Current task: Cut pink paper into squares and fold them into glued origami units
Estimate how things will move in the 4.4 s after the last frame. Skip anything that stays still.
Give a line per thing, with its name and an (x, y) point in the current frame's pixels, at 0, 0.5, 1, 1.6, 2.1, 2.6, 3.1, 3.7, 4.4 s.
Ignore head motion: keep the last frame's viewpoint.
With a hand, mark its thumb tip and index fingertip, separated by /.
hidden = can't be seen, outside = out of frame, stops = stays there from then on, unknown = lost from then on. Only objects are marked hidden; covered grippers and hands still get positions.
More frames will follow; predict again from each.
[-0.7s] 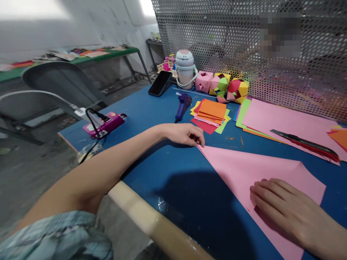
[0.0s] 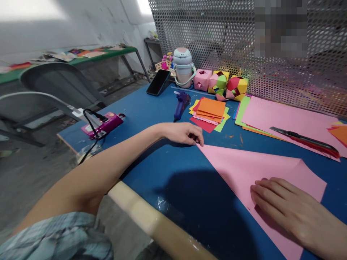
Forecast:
left hand: (196, 145)/(202, 148) (197, 145)/(200, 149) (198, 145)/(200, 149) (196, 144)/(201, 148) (210, 139)/(217, 141) (241, 221)/(233, 193) (242, 222)/(233, 195) (225, 184)/(219, 182) (197, 141)/(198, 146)
right hand: (270, 205)/(252, 202) (259, 205)/(252, 201) (257, 207)/(253, 205) (265, 206)/(251, 204) (262, 206)/(249, 203) (253, 192)/(245, 192) (225, 161)/(210, 152) (225, 160)/(210, 153) (222, 161)/(209, 153)

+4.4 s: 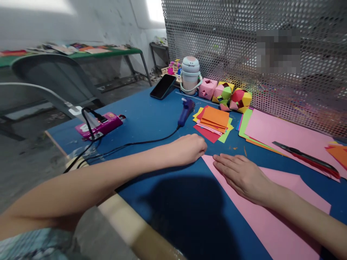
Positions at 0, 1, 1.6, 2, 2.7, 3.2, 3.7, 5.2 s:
pink paper sheet: (271, 201) (271, 207) (274, 211) (273, 210) (273, 209) (273, 207) (272, 207) (268, 202)
left hand: (201, 151)/(200, 156) (202, 153)/(204, 158) (208, 162)/(206, 168) (214, 169)/(207, 166) (215, 171)/(209, 169) (223, 174)/(214, 171) (223, 180)/(228, 177) (221, 176)/(207, 163)
right hand: (226, 174)/(213, 165) (225, 174)/(212, 165) (224, 174)/(213, 164) (223, 175)/(213, 165) (231, 187)/(221, 175) (231, 189)/(223, 173) (234, 188)/(226, 169) (274, 187)/(291, 172)

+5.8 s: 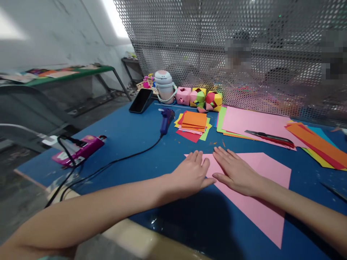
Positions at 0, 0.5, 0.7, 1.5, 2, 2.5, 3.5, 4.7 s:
pink paper sheet: (250, 184) (247, 181) (245, 177) (230, 167) (231, 213) (222, 198) (225, 173) (224, 172)
left hand: (215, 181)/(205, 160) (201, 170)/(189, 161) (199, 160)/(190, 156) (217, 188)/(225, 186) (198, 208)/(209, 215) (187, 187)/(194, 189) (192, 189)/(196, 175) (188, 183)/(186, 163)
right hand: (213, 175)/(212, 153) (253, 161)/(251, 152) (258, 158)/(257, 157) (227, 197)/(223, 196) (262, 194)/(248, 177) (268, 214)/(250, 206) (251, 181)/(256, 190) (253, 187)/(257, 192)

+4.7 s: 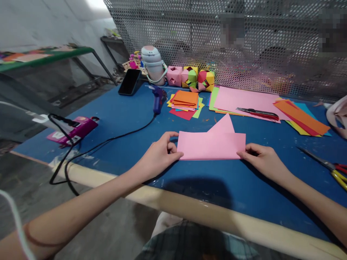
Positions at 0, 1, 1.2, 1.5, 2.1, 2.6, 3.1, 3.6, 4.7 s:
left hand: (183, 152)/(180, 137) (182, 154)/(182, 137) (182, 153)/(182, 137) (182, 153)/(185, 144) (184, 154)/(194, 151) (193, 160)/(210, 158) (179, 165)/(192, 160) (179, 174)/(188, 159) (174, 157)/(179, 157)
right hand: (239, 152)/(243, 157) (241, 154)/(239, 146) (240, 153)/(238, 149) (240, 155)/(237, 155) (239, 154)/(234, 149) (231, 157)/(214, 156) (261, 161)/(242, 157) (236, 162)/(225, 154) (237, 158)/(231, 157)

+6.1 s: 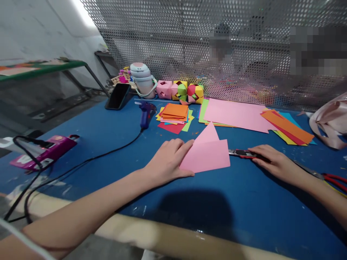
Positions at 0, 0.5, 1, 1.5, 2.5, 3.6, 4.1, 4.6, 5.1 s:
red and black utility knife: (249, 154) (252, 165) (252, 167) (252, 167) (255, 172) (254, 180) (251, 183) (248, 183) (246, 186)
left hand: (194, 174)/(193, 142) (196, 162)/(201, 154) unknown
right hand: (255, 161)/(247, 153) (262, 172)/(250, 161) (262, 173)/(250, 163) (262, 176)/(250, 166) (262, 180)/(250, 167) (260, 188)/(249, 176) (259, 195)/(248, 180) (257, 196)/(246, 181) (255, 198)/(244, 183)

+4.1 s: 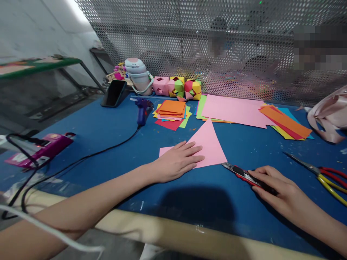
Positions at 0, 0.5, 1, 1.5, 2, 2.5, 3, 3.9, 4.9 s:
red and black utility knife: (248, 177) (245, 177) (243, 180) (239, 179) (236, 179) (236, 180) (234, 180) (229, 181) (223, 181)
right hand: (256, 189)/(246, 174) (254, 190)/(243, 176) (252, 192)/(241, 178) (248, 190)/(237, 178) (245, 189)/(235, 178) (244, 189)/(233, 177) (241, 190)/(231, 178) (238, 190)/(227, 179) (232, 191)/(221, 179)

